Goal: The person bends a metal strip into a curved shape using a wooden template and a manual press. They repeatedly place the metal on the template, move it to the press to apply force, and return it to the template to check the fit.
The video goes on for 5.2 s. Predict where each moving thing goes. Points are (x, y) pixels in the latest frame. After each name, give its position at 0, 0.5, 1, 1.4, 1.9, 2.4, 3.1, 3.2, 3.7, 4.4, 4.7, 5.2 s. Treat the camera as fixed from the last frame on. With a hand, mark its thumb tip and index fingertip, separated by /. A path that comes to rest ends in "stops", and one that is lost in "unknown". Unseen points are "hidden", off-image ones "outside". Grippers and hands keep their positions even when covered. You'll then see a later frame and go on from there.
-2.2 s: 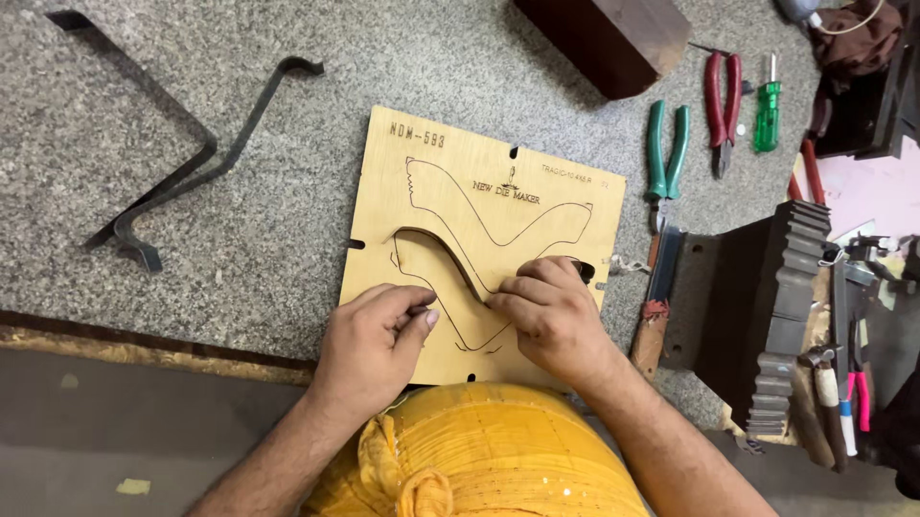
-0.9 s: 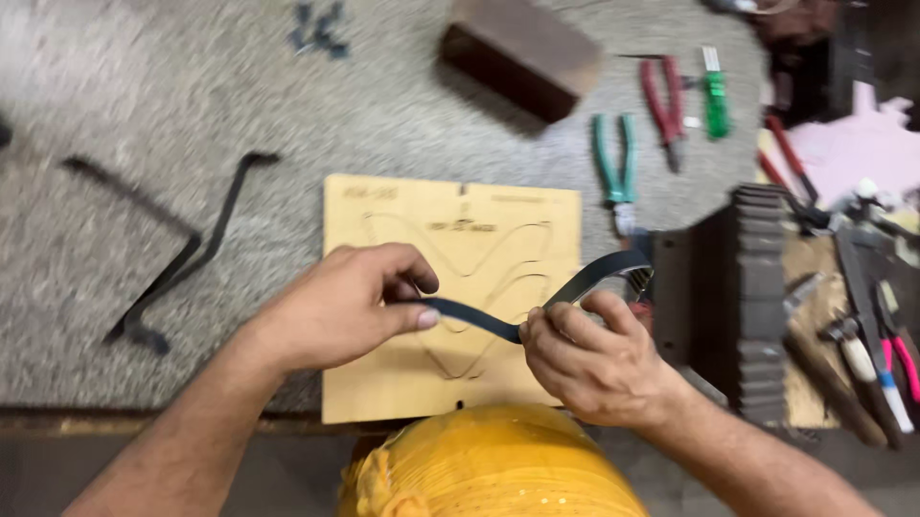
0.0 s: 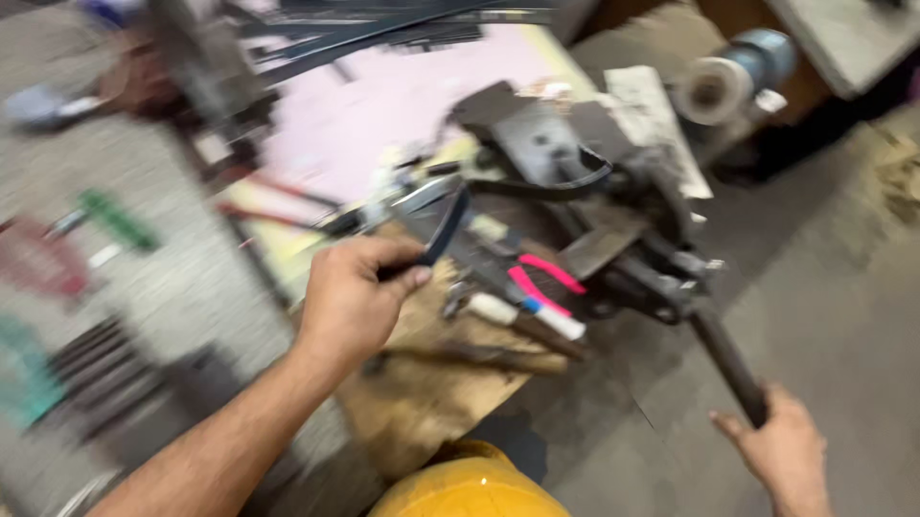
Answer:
curved dark metal strip with serrated end: (469, 187) (559, 112) (568, 130) (560, 143) (555, 129) (572, 134) outside outside outside outside outside outside
long steel press lever handle: (745, 388) (841, 418) (794, 422) (790, 426) (786, 410) (740, 319) hidden hidden hidden hidden hidden hidden
left hand: (425, 278)/(421, 256) (516, 175)/(525, 165) (505, 186)/(526, 164) (501, 192)/(526, 168) (505, 184)/(531, 161) (487, 151)/(487, 138) outside outside outside outside outside outside
right hand: (712, 408)/(768, 387) (799, 446)/(844, 461) (766, 437)/(792, 447) (765, 445)/(787, 448) (759, 432)/(791, 442) (667, 322)/(693, 293) outside outside outside outside outside outside

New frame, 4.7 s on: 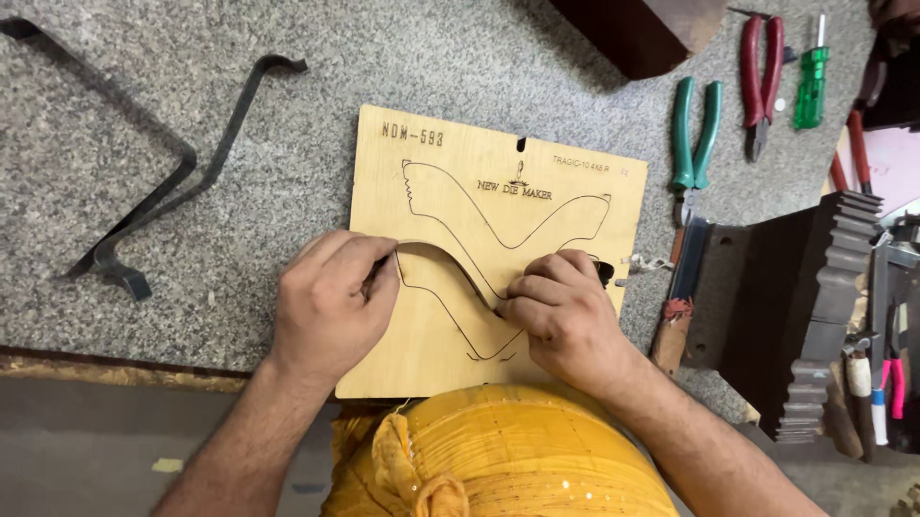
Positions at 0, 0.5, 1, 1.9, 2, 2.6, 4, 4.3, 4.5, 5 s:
curved dark metal strip with serrated end: (493, 309) (496, 312) (497, 313) (509, 323) (530, 332) outside (872, 248) (875, 244) (873, 247) (882, 234)
left hand: (388, 259)/(387, 247) (391, 270)/(388, 238) (391, 274)/(389, 245) (472, 323)/(446, 292) (527, 305)/(500, 280) outside (883, 287)/(899, 294) (882, 286)/(899, 292) (878, 287)/(895, 294) (874, 289)/(894, 296)
right hand: (531, 313)/(502, 306) (534, 316)/(505, 308) (538, 317)/(507, 310) (529, 349)/(520, 316) (554, 357)/(539, 327) outside outside outside outside outside

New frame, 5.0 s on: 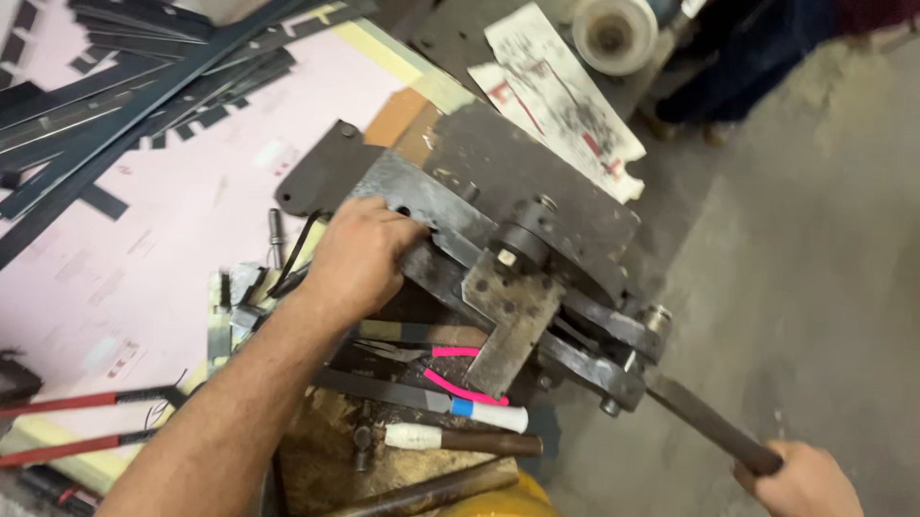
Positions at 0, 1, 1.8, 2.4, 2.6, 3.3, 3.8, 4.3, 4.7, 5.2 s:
curved dark metal strip with serrated end: (310, 223) (357, 158) (318, 204) (326, 235) (327, 222) (177, 298) outside outside outside outside
long steel press lever handle: (755, 455) (792, 474) (754, 435) (735, 399) (728, 394) (709, 419) hidden hidden hidden hidden
left hand: (394, 259)/(423, 232) (394, 241)/(422, 237) (408, 252)/(429, 232) (407, 247)/(420, 239) (399, 252)/(418, 241) (163, 414)/(185, 388) outside outside outside outside
right hand: (746, 471)/(760, 468) (759, 479)/(774, 474) (744, 454)/(752, 445) (736, 418)/(736, 413) (725, 411)/(725, 405) (660, 411)/(673, 370) outside outside outside outside

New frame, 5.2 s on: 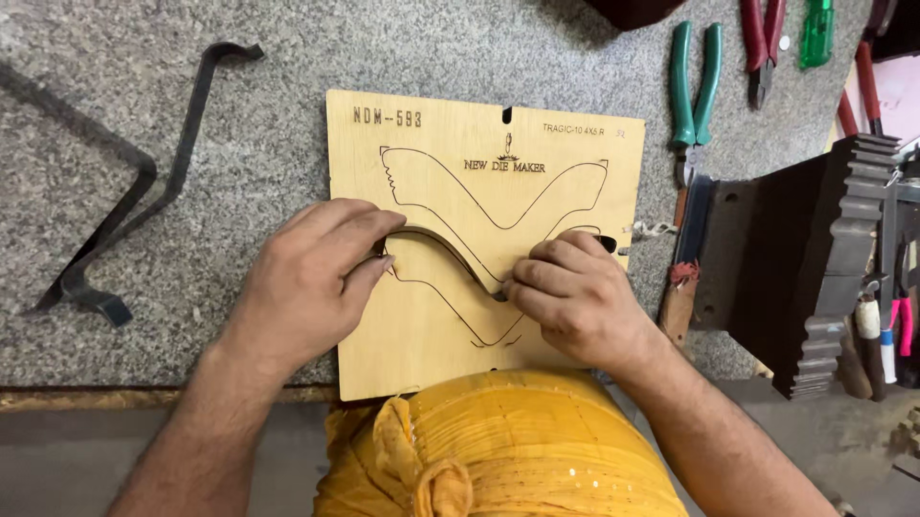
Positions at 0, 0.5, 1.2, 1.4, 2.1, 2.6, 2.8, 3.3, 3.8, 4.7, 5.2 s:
curved dark metal strip with serrated end: (496, 296) (503, 297) (500, 300) (501, 299) (526, 309) (851, 379) outside outside outside outside outside
long steel press lever handle: hidden hidden hidden hidden hidden hidden outside (896, 485) outside (875, 510) (884, 491)
left hand: (391, 259)/(398, 216) (395, 271)/(402, 230) (398, 293)/(409, 224) (398, 295)/(409, 221) (406, 298)/(407, 219) (817, 444)/(808, 416) outside outside (901, 245)/(911, 240) (909, 251)/outside (892, 246)/(907, 241)
right hand: (526, 286)/(507, 281) (530, 296)/(515, 287) (541, 298)/(514, 290) (542, 296)/(514, 290) (553, 302)/(543, 296) (795, 389)/(823, 385) outside (842, 471)/(866, 484) outside (866, 511)/(859, 512) (873, 503)/(865, 501)

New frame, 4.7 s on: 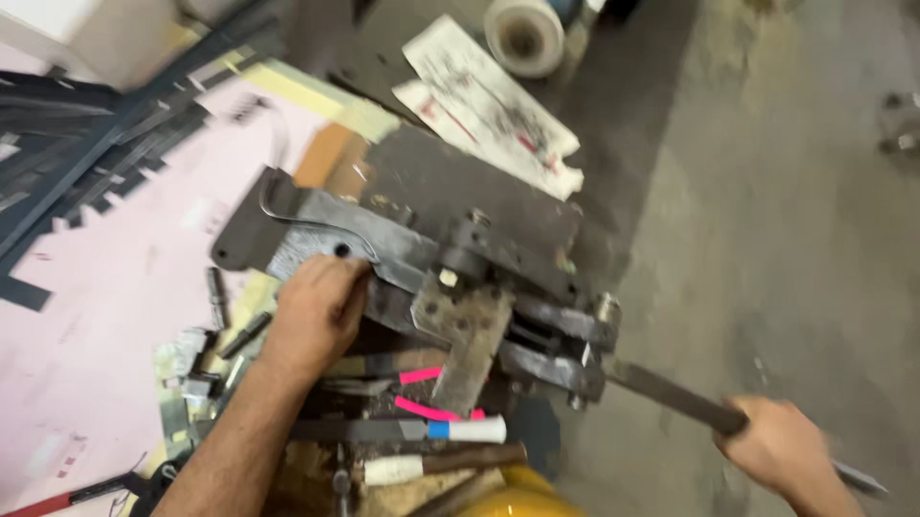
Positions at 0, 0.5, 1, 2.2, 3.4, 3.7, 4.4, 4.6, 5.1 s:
curved dark metal strip with serrated end: (266, 210) (243, 222) (96, 338) outside outside outside outside outside outside
long steel press lever handle: (726, 419) (703, 394) (619, 385) stops
left hand: (369, 274)/(369, 258) (352, 288)/(350, 272) (251, 428)/(239, 419) outside unknown
right hand: (721, 427)/(724, 420) (712, 421)/(711, 414) (596, 422)/(610, 361) outside outside outside outside outside outside

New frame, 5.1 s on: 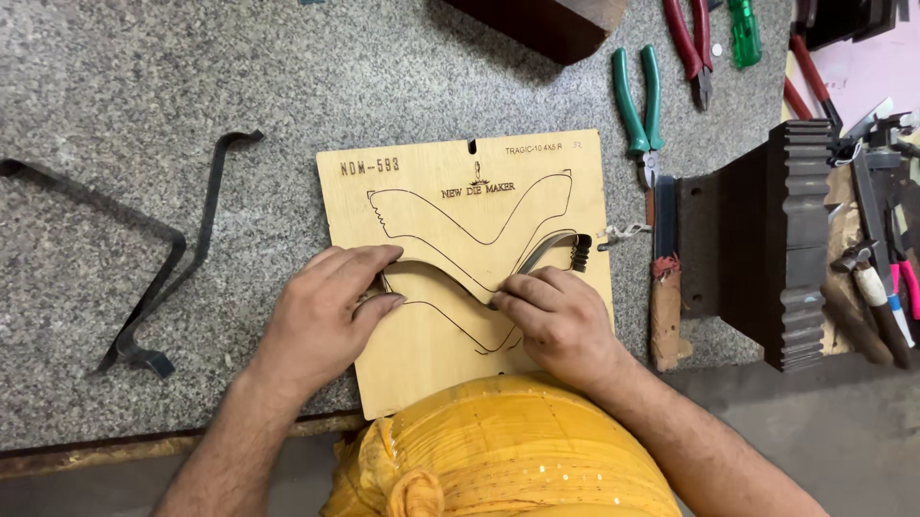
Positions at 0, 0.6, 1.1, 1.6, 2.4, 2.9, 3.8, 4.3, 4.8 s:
curved dark metal strip with serrated end: (490, 303) (494, 308) (496, 313) (588, 378) outside outside (892, 135) (884, 138) (863, 132)
long steel press lever handle: hidden hidden hidden hidden outside (858, 432) (840, 504) (840, 511) (825, 477)
left hand: (402, 302)/(397, 250) (397, 316)/(399, 244) (395, 320)/(399, 250) (483, 421)/(504, 382) outside (901, 235)/(906, 229) (857, 202)/(866, 191) (848, 204)/(859, 192) (838, 199)/(846, 191)
right hand: (523, 308)/(495, 293) (529, 310)/(500, 298) (528, 313)/(503, 300) (614, 360)/(605, 358) (875, 396)/(880, 382) (825, 421)/(831, 440) (856, 514)/(849, 514) (835, 503)/(829, 508) (823, 481)/(813, 477)

